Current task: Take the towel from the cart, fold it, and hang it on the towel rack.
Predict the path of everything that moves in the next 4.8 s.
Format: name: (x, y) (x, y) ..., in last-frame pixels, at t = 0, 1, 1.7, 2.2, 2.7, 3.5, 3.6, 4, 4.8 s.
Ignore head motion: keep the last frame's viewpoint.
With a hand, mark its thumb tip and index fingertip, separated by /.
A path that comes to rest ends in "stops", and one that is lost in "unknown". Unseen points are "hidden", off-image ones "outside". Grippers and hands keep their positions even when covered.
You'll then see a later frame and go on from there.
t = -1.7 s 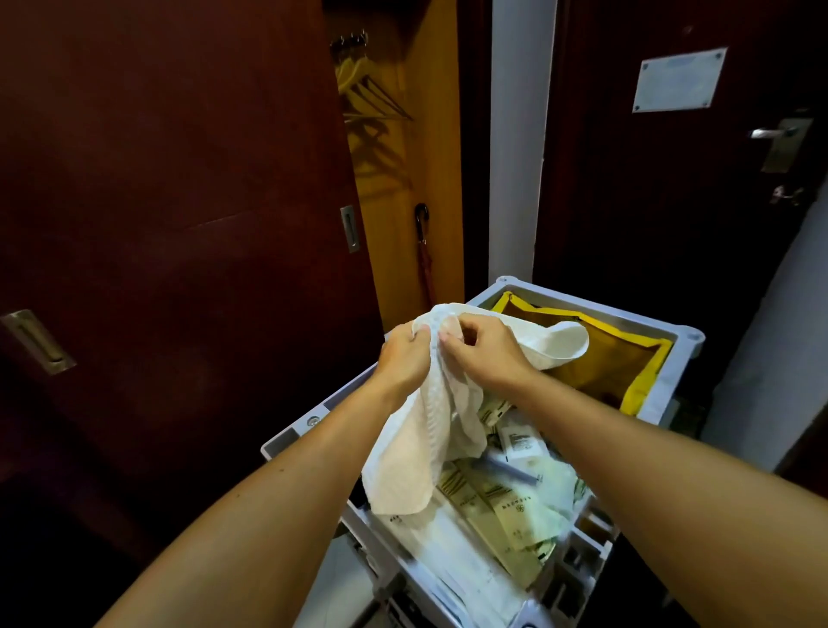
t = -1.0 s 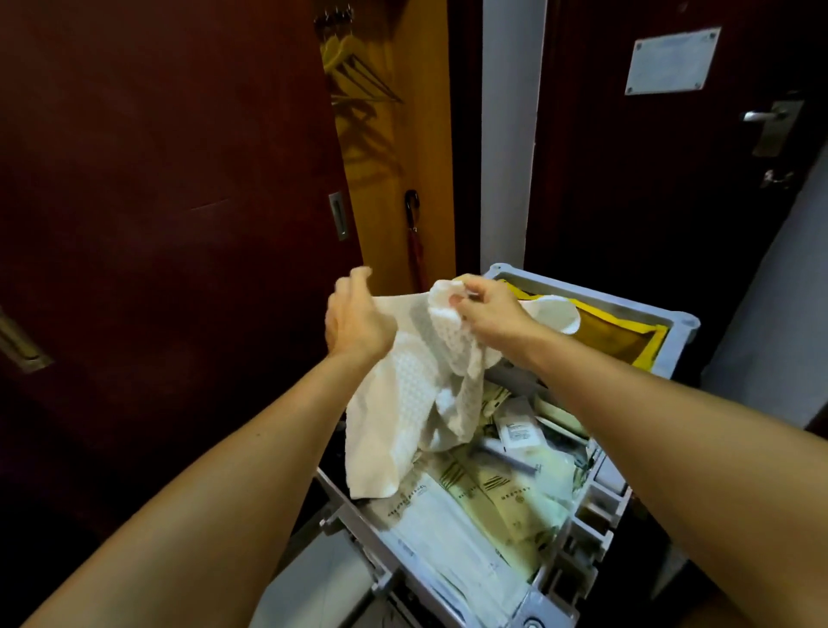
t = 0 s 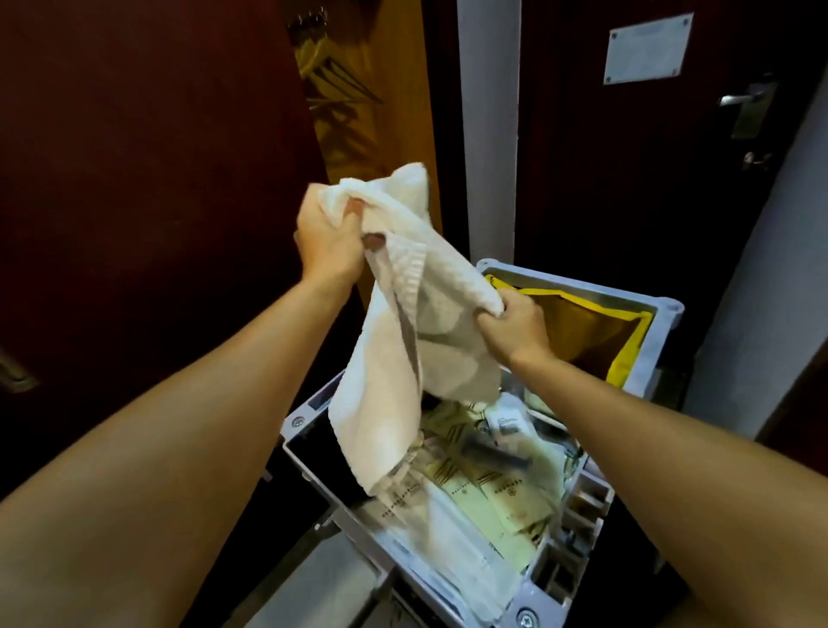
white quilted towel: (408, 324) (440, 368) (454, 403) (464, 411) (418, 417) (416, 423) (413, 421) (427, 432) (437, 430)
left hand: (357, 193)/(351, 203) (434, 229)/(431, 224) (458, 311)/(448, 308) (448, 375)/(449, 362) (395, 308)/(404, 321) (382, 321)/(391, 333) (372, 320)/(361, 334) (422, 343)/(419, 326) (427, 334)/(423, 340)
right hand: (483, 316)/(485, 320) (461, 264)/(463, 271) (466, 319)/(475, 306) (450, 329)/(473, 314) (427, 347)/(434, 334) (426, 365)/(430, 358) (422, 360)/(435, 369) (431, 339)/(439, 365) (439, 348)/(423, 337)

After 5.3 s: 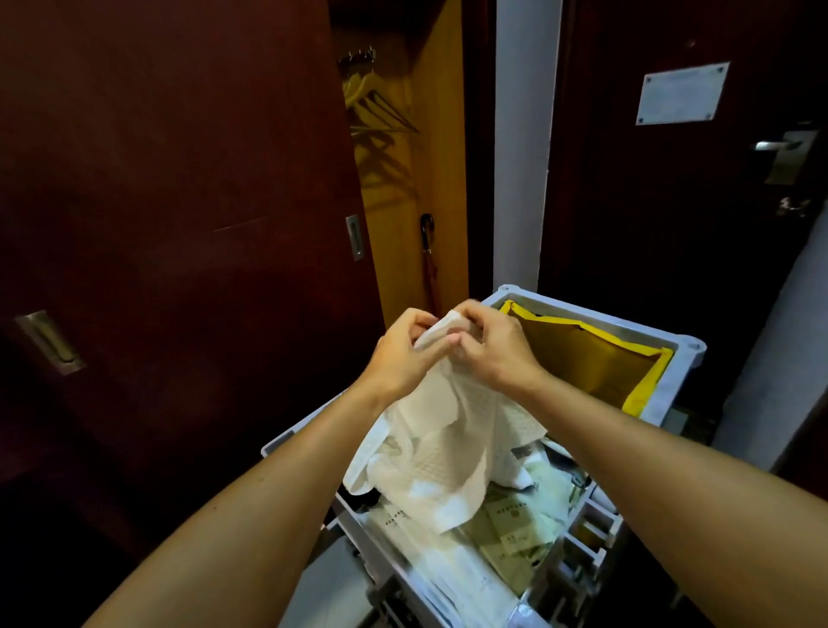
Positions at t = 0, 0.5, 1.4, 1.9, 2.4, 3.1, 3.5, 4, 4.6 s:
white quilted towel: (440, 434) (448, 390) (461, 316) (466, 273) (476, 280) (437, 198) (443, 260) (439, 264) (448, 261)
left hand: (459, 340)/(443, 333) (356, 404)/(353, 398) (352, 159)/(336, 177) (323, 103)/(315, 102) (355, 190)/(339, 167) outside (268, 58)/(284, 66) (265, 77)/(273, 91) (284, 154)/(296, 169)
right hand: (455, 330)/(449, 330) (519, 280)/(513, 281) (594, 149)/(579, 169) (610, 77)/(598, 81) (605, 98)/(589, 96) outside (612, 38)/(596, 52) (579, 74)/(567, 82) (612, 125)/(594, 142)

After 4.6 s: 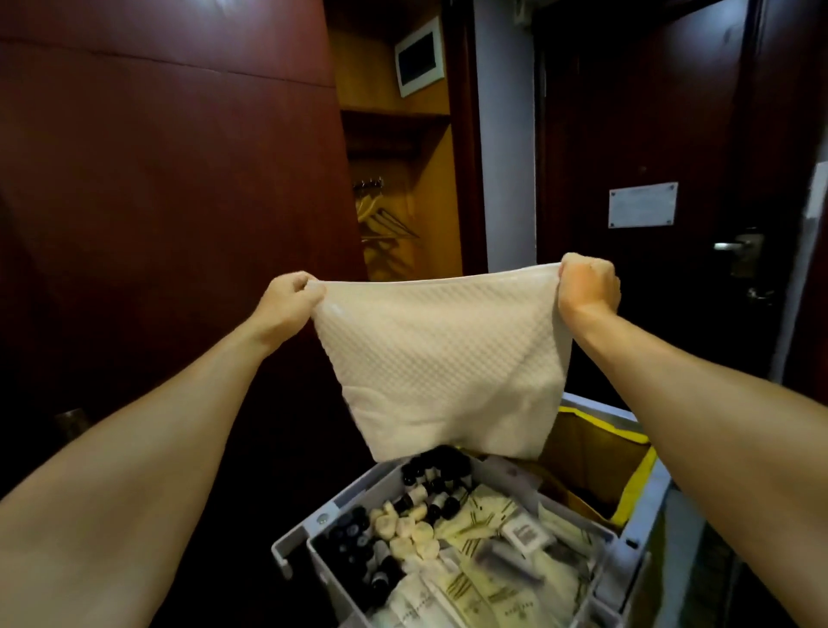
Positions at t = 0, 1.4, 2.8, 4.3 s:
white quilted towel: (446, 369) (431, 480) (436, 502) (442, 492)
left hand: (317, 288)/(325, 298) (314, 337)/(318, 365) (375, 322)/(381, 339) (371, 407)/(378, 416)
right hand: (567, 266)/(556, 275) (464, 364)/(470, 383) (394, 361)/(392, 365) (432, 359)/(427, 354)

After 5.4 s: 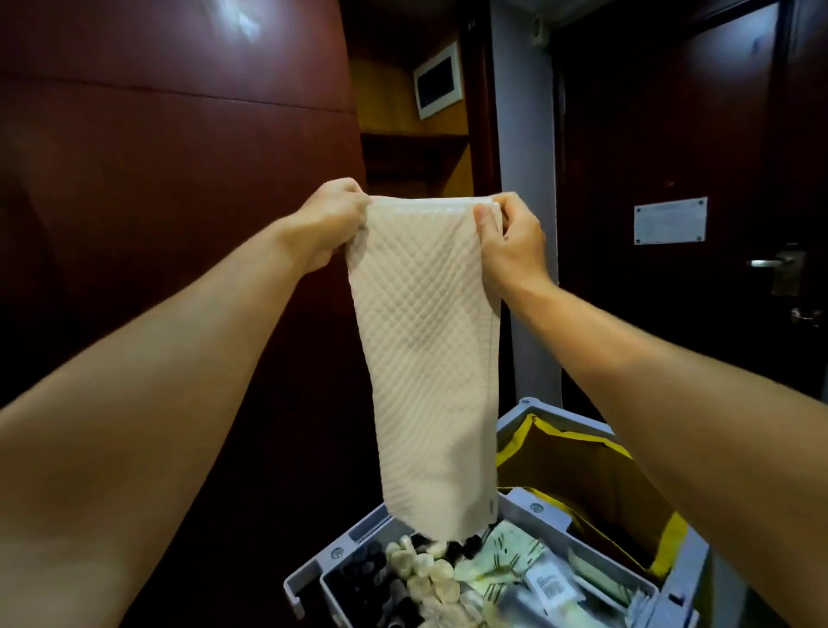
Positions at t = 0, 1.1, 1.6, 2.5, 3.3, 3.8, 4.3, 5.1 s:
white quilted towel: (433, 363) (446, 361) (477, 400) (803, 616) hidden hidden hidden hidden
left hand: (360, 206)/(367, 211) (430, 314)/(417, 298) (451, 260)/(442, 263) (695, 219)/(766, 211) unknown
right hand: (483, 205)/(479, 217) (472, 239)/(473, 240) (494, 246)/(499, 241) outside unknown

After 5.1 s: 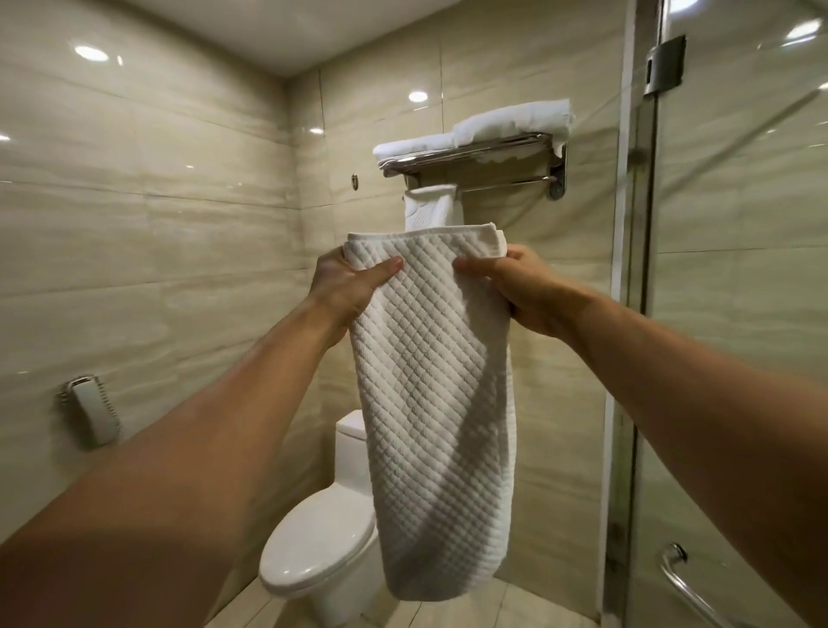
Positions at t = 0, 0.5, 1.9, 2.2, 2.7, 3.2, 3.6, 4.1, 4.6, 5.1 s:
white quilted towel: (436, 408) (443, 334) (494, 251) (492, 244) (491, 245) (491, 247) (495, 244) (492, 249) (499, 239) (498, 232)
left hand: (403, 264)/(392, 257) (435, 240)/(427, 237) (480, 173)/(469, 180) (481, 171)/(472, 169) (476, 175)/(473, 192) (477, 189)/(471, 185) (482, 232)/(481, 233) (477, 216)/(478, 213) (481, 205)/(485, 205) (485, 200)/(472, 176)
right hand: (458, 268)/(453, 267) (463, 253)/(473, 253) (508, 174)/(518, 179) (497, 179)/(497, 169) (495, 183)/(520, 195) (486, 202)/(492, 180) (483, 200)/(491, 178) (484, 189)/(494, 180) (507, 206)/(496, 214) (503, 192)/(506, 193)

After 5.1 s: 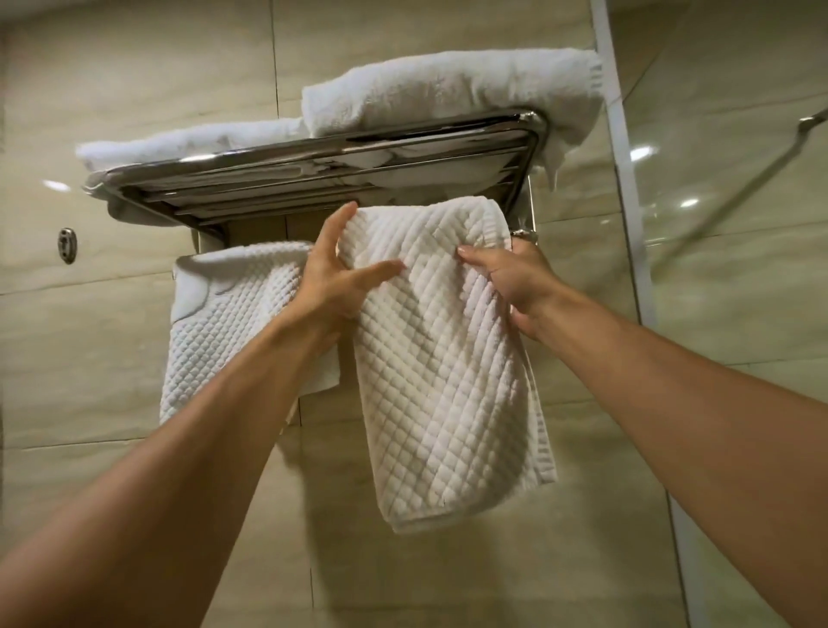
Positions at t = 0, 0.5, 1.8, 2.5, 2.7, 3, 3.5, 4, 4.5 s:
white quilted towel: (444, 356) (423, 357) (429, 349) (419, 347) (413, 348) (403, 341) (417, 336) (434, 337) (434, 338)
left hand: (407, 266)/(362, 204) (380, 272)/(354, 221) (386, 232)/(342, 206) (408, 249)/(385, 221) (400, 242)/(386, 227) (397, 223)/(396, 229) (396, 271)/(377, 229) (406, 249)/(392, 233) (379, 263)/(372, 228)
right hand: (452, 248)/(452, 253) (436, 243)/(416, 252) (434, 240)/(458, 216) (437, 224)/(454, 229) (437, 229)/(444, 212) (405, 260)/(418, 228) (409, 226)/(432, 240) (419, 256)/(427, 225) (389, 253)/(411, 229)

